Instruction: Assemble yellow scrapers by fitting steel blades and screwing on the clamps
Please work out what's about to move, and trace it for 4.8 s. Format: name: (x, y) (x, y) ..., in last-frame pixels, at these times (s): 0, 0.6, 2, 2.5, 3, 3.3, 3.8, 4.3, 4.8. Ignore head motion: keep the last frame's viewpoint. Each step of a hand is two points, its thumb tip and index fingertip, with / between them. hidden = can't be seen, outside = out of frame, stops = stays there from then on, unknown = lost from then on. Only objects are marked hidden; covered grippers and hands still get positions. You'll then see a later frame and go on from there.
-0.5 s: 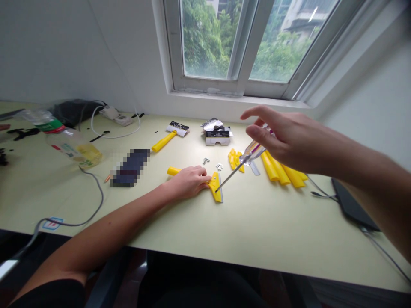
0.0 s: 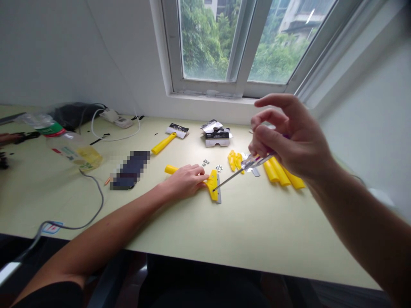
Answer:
purple-handled screwdriver: (247, 168) hidden (250, 196) stops
steel scraper blade: (219, 189) (219, 189) (232, 194) (252, 157) (254, 168) hidden hidden hidden hidden
right hand: (258, 131)/(258, 107) (232, 176)/(231, 171) (241, 191)/(242, 190) (257, 156)/(258, 158) (257, 154)/(263, 157) (226, 189)/(218, 165) (222, 174)/(215, 159) (220, 175)/(214, 169) (218, 174)/(218, 175)

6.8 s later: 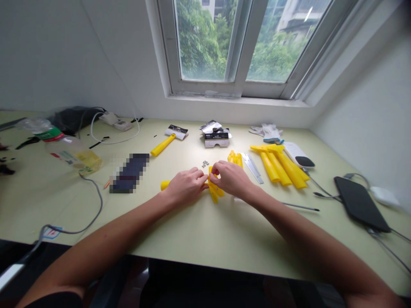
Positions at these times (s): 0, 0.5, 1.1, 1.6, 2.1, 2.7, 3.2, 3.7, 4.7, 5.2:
yellow scraper body: (199, 181) (189, 167) (191, 167) (189, 167) (184, 162) (185, 160) (242, 149) (292, 165) (294, 172) (294, 172)
yellow clamp plate: (213, 193) (213, 193) (213, 193) (213, 193) (213, 193) (213, 193) (213, 193) (214, 192) (235, 162) (233, 162)
left hand: (209, 186)/(205, 182) (195, 169)/(190, 166) (197, 170)/(193, 167) (196, 171)/(193, 167) (189, 165)/(185, 161) (191, 157)/(190, 149) (210, 186)/(218, 169) (218, 209)/(223, 178) (237, 172)/(241, 159) (207, 216)/(221, 196)
right hand: (212, 174)/(214, 176) (210, 161)/(209, 164) (208, 169)/(206, 164) (205, 170)/(205, 170) (207, 161)/(207, 163) (195, 163)/(195, 161) (237, 138)/(238, 147) (282, 153)/(287, 158) (260, 152)/(259, 152) (255, 157)/(253, 157)

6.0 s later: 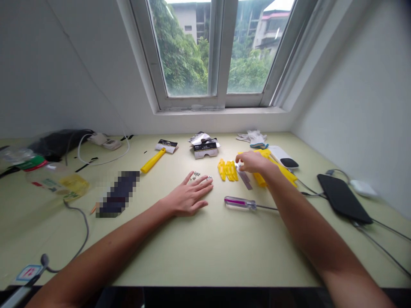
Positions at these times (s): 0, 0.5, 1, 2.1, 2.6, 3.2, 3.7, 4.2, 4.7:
yellow scraper with blade: (154, 160) (154, 160) (154, 160) (157, 157) (172, 162) (192, 172) (205, 164) (265, 112) (223, 141)
black and white cardboard sleeve: (166, 145) (166, 145) (166, 145) (167, 146) (184, 142) (202, 152) (210, 162) (190, 153) (179, 152)
left hand: (209, 203)/(217, 185) (209, 203)/(217, 185) (209, 202)/(216, 185) (165, 156)/(162, 153) (180, 157)/(178, 153) (201, 164)/(188, 149) (201, 165)/(203, 166) (183, 156)/(182, 149) (175, 152)/(164, 145)
right hand: (241, 169)/(237, 164) (235, 169)/(232, 165) (240, 167)/(239, 166) (229, 184)/(227, 182) (212, 156)/(210, 156) (214, 153)/(217, 150) (218, 145)/(223, 149) (293, 104)/(300, 109) (246, 124)/(251, 127)

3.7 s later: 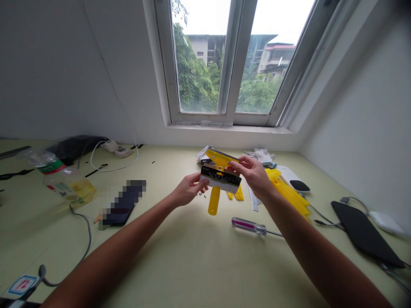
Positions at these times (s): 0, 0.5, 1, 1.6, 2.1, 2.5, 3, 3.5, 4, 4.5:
purple-handled screwdriver: (264, 230) (264, 230) (264, 230) (264, 230) (266, 215) (275, 165) (242, 180) stops
yellow scraper with blade: (217, 181) (280, 136) (237, 160) (194, 184) (194, 192) (210, 219) stops
black and white cardboard sleeve: (220, 179) (199, 167) (187, 165) stops
left hand: (210, 182)/(212, 183) (192, 170)/(191, 162) (183, 164)/(173, 157) (203, 171)/(210, 167) (211, 186)/(214, 175) (212, 229)/(218, 217) (213, 226)/(217, 223) stops
right hand: (230, 163)/(234, 166) (306, 131)/(313, 135) (259, 145)/(264, 148) (238, 208)/(239, 200) (255, 194)/(249, 192) (308, 136)/(300, 135) (246, 159)/(254, 156) stops

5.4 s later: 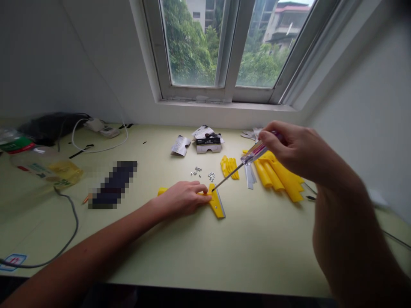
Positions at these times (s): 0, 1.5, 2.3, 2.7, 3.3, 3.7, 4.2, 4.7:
purple-handled screwdriver: (245, 161) (237, 158) (233, 160) (232, 162) (233, 159) (234, 159) (235, 159) (244, 151)
right hand: (261, 137)/(260, 141) (251, 137)/(245, 126) (245, 141)/(245, 123) (246, 139)/(244, 126) (248, 140)/(243, 123) (242, 142)/(243, 122) (244, 143)/(243, 119) (262, 131)/(264, 104)

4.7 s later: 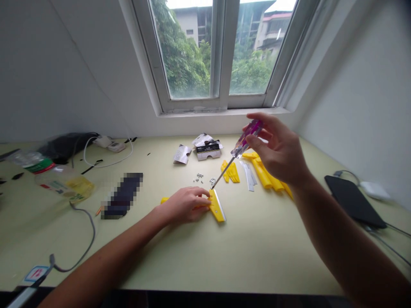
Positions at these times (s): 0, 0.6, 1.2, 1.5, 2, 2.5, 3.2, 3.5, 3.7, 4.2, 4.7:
purple-handled screwdriver: (234, 157) (241, 147) (233, 166) (231, 171) (227, 174) (228, 174) (231, 177) (229, 175) (230, 175) (230, 173) (230, 177)
left hand: (208, 209)/(213, 208) (206, 183)/(208, 184) (198, 176)/(197, 179) (207, 191)/(208, 188) (210, 208)/(216, 201) stops
right hand: (248, 138)/(247, 116) (258, 132)/(261, 107) (246, 149)/(240, 127) (245, 154)/(239, 133) (237, 158)/(231, 139) (236, 157)/(230, 139) (243, 162)/(234, 144) (241, 160)/(234, 141) (238, 159)/(233, 140) (238, 155)/(235, 138) (233, 163)/(235, 143)

